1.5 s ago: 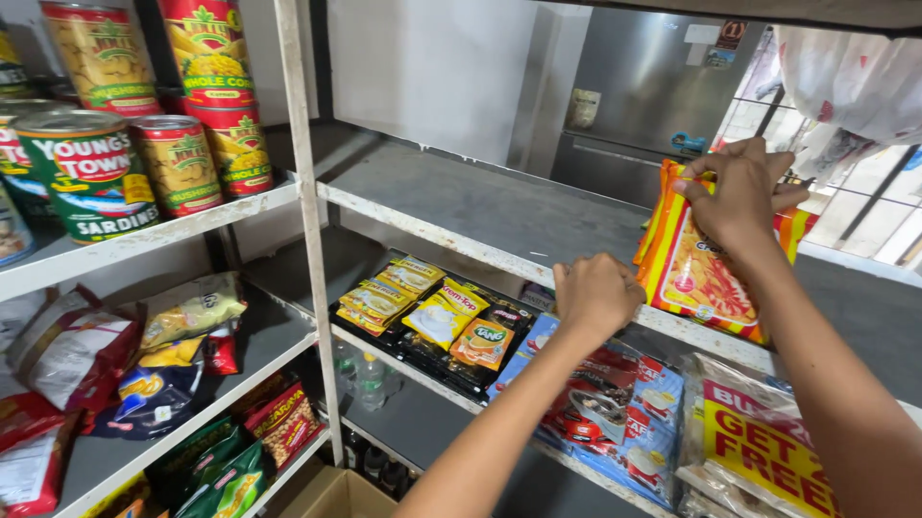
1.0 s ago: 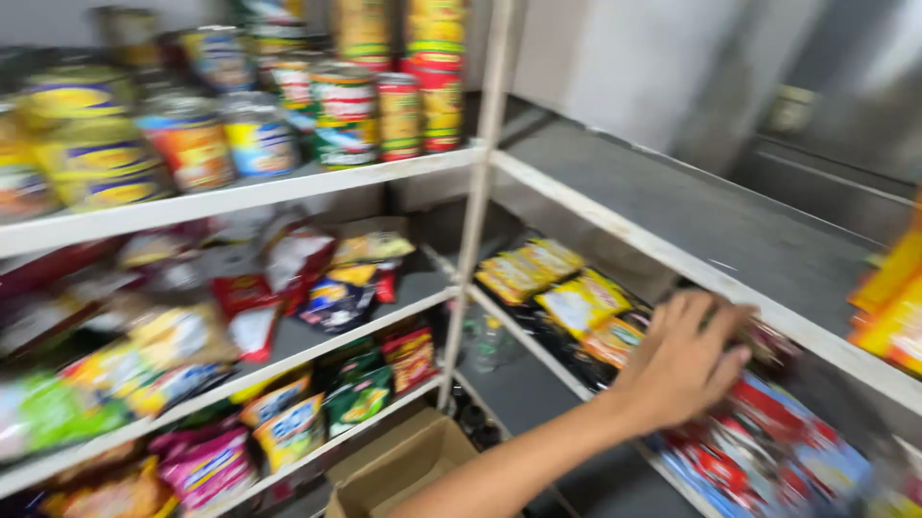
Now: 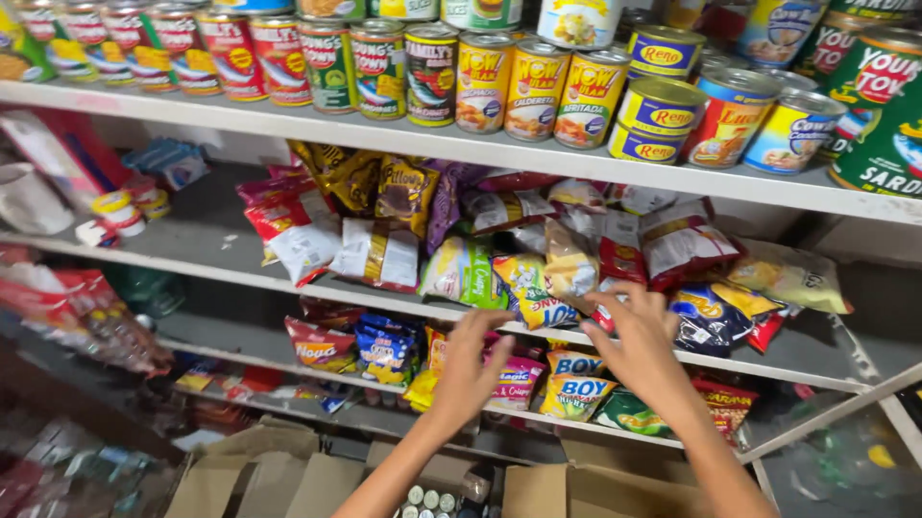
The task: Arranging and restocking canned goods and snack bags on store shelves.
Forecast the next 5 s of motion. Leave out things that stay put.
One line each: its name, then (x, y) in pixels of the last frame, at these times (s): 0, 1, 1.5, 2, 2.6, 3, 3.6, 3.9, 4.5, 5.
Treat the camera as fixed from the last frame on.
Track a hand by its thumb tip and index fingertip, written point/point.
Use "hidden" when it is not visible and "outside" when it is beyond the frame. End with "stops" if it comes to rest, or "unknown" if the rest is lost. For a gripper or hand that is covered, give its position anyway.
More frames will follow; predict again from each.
red Rinbee cheese sticks bag: hidden (633, 228) (641, 248) (550, 346) (370, 366) (254, 408) (240, 402) (296, 383) hidden hidden
red Rinbee cheese sticks bag: (297, 233) (297, 233) (297, 233) (297, 233) (297, 233) (273, 214) (302, 217) (365, 289) (545, 382) (764, 512)
left hand: (507, 341)/(506, 319) (601, 346)/(615, 305) (604, 298)/(589, 251) (552, 355)/(524, 303) (358, 373)/(323, 325) (228, 434)/(243, 414) (241, 423)/(233, 398) (304, 385)/(309, 360) (526, 440)/(525, 400) outside/(732, 509)
right hand: (585, 329)/(588, 299) (651, 231)/(661, 225) (692, 248)/(697, 247) (579, 317)/(591, 288) (362, 296)/(363, 290) (251, 269)/(239, 256) (288, 245)/(282, 235) (405, 298)/(387, 300) (544, 440)/(550, 394) outside

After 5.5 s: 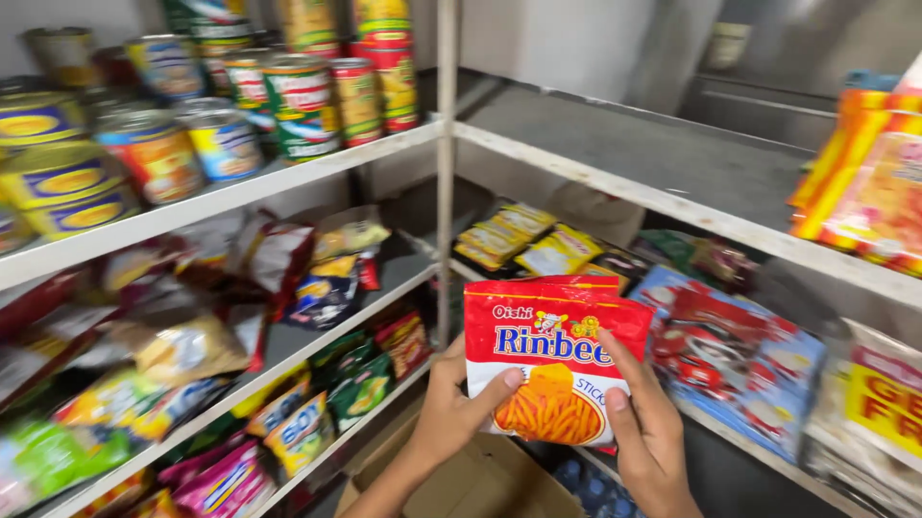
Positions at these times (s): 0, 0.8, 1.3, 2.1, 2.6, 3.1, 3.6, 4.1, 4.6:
red Rinbee cheese sticks bag: (583, 285) (652, 200) (546, 43) (533, 58) (533, 57) (530, 56) (534, 60) (528, 60) (654, 71)
red Rinbee cheese sticks bag: (553, 364) (707, 279) (617, 103) (760, 119) (771, 136) (764, 131) (752, 132) (705, 120) (736, 116)
left hand: (519, 374)/(523, 355) (666, 273)/(667, 261) (587, 103)/(585, 113) (533, 90)/(534, 73) (530, 89)/(531, 78) (528, 87)/(530, 79) (530, 89)/(532, 80) (524, 89)/(525, 67) (621, 90)/(601, 47)
right hand: (613, 387)/(607, 337) (768, 300)/(769, 257) (627, 131)/(633, 88) (772, 131)/(790, 103) (780, 147)/(783, 128) (745, 148)/(772, 128) (749, 169)/(748, 126) (703, 126)/(704, 96) outside

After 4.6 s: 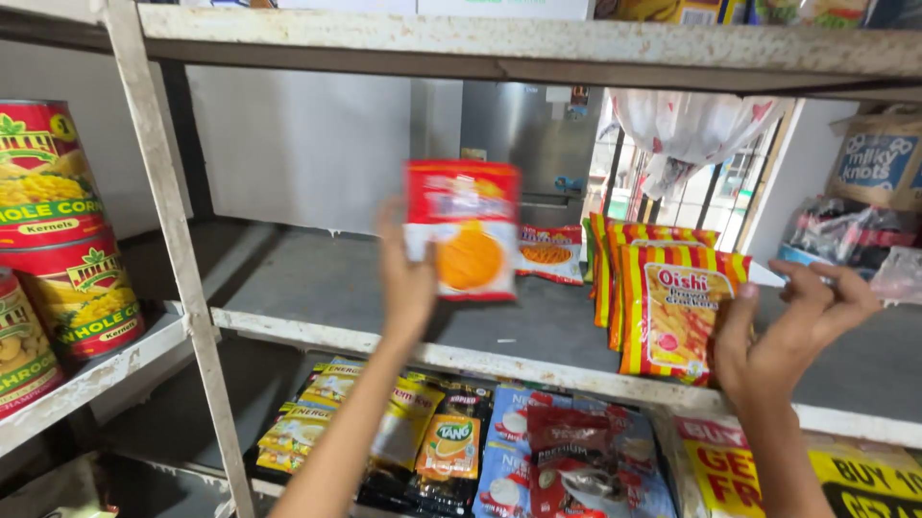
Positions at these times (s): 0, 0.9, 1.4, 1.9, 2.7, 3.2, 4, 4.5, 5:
red Rinbee cheese sticks bag: (462, 230) (563, 229) (570, 253) (573, 251) (592, 257) (592, 257) hidden hidden hidden
left hand: (430, 239)/(396, 200) (530, 212)/(529, 211) (556, 238)/(529, 179) (568, 296)/(591, 265) (600, 269)/(582, 222) (550, 389)/(521, 329) outside outside outside
right hand: (763, 289)/(783, 278) (737, 288)/(746, 285) (739, 298)/(747, 298) (747, 307)/(750, 311) (761, 319)/(755, 314) unknown

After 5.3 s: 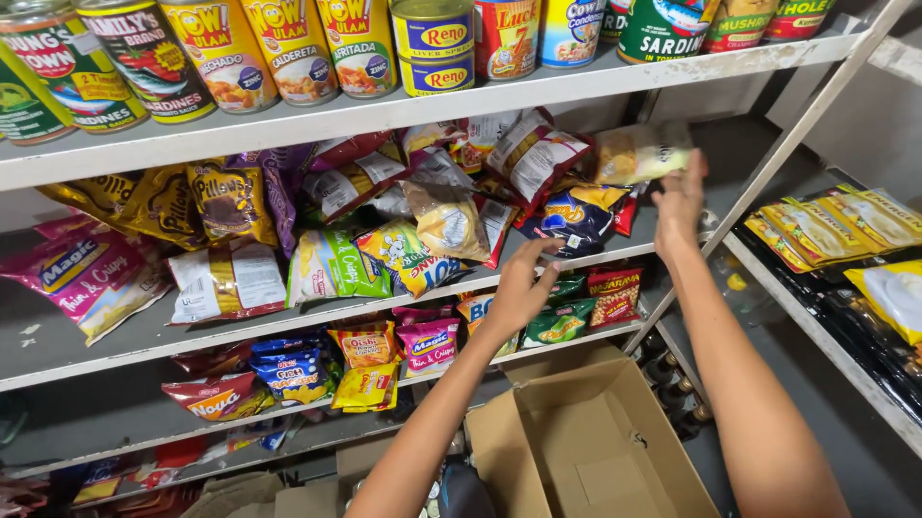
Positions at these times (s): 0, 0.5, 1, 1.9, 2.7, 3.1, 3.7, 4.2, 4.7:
pale green Oishi Cracklings bag: (644, 154) (550, 254) (387, 349) (302, 377) (308, 362) (315, 339) (396, 285) (499, 316) (739, 327)
yellow Oishi Potato Fries bag: (448, 222) (448, 222) (448, 222) (448, 222) (434, 210) (457, 183) (498, 324) (590, 326) (801, 407)
left hand: (557, 266)/(560, 243) (506, 269)/(462, 216) (405, 378)/(286, 301) (290, 384)/(247, 334) (316, 395)/(329, 374) (341, 379)/(334, 350) (430, 338)/(425, 304) (512, 362)/(523, 350) (735, 372)/(739, 361)
right hand: (668, 174)/(695, 148) (594, 241)/(607, 209) (434, 294)/(423, 268) (316, 384)/(304, 330) (408, 273)/(405, 236) (456, 233)/(456, 206) (508, 288)/(486, 280) (658, 260)/(668, 282) outside

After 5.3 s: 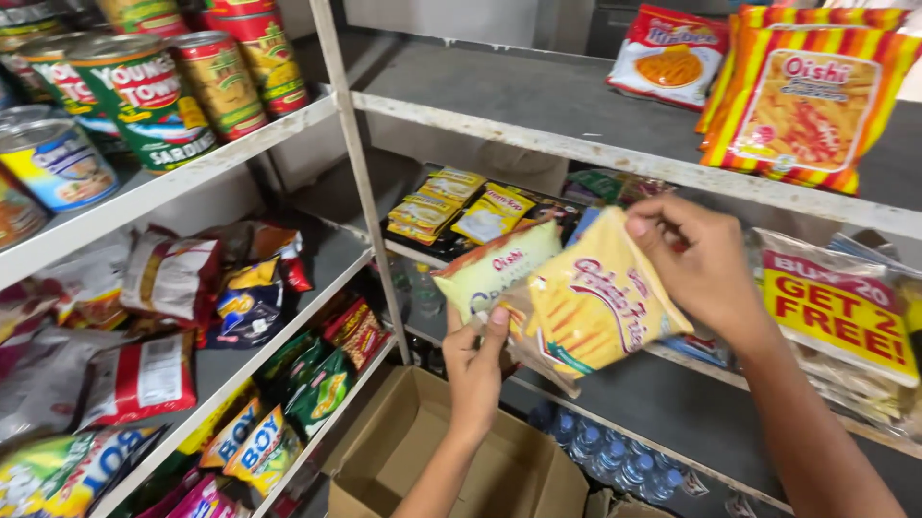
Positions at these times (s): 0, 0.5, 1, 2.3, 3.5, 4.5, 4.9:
pale green Oishi Cracklings bag: (494, 276) (549, 322) (567, 319) (541, 27) (642, 70) (634, 29) (650, 46)
yellow Oishi Potato Fries bag: (588, 302) (628, 235) (619, 220) (653, 45) hidden hidden hidden
left hand: (508, 313)/(518, 310) (587, 330)/(576, 304) (595, 318)/(591, 315) (545, 55)/(501, 9) (624, 42)/(613, 17) (572, 61)/(565, 8) (459, 124)/(448, 83)
right hand: (628, 227)/(630, 228) (713, 187)/(714, 205) (693, 147)/(700, 157) outside (645, 54)/outside (608, 34)/outside (511, 86)/(503, 70)

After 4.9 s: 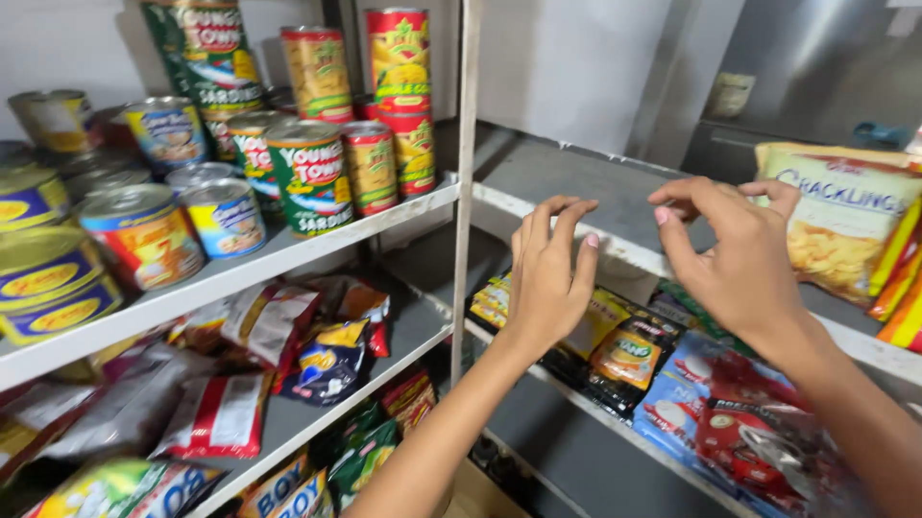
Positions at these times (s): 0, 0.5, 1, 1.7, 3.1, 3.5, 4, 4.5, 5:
red Rinbee cheese sticks bag: (364, 309) (364, 309) (364, 309) (383, 291) outside outside outside outside outside
left hand: (591, 240)/(589, 200) (453, 346)/(451, 318) (314, 399)/(329, 408) (292, 426)/(305, 430) outside outside outside outside outside
right hand: (657, 219)/(652, 203) (457, 307)/(458, 307) (380, 341)/(380, 325) (406, 306)/(412, 303) (157, 464)/(155, 461) outside outside outside outside

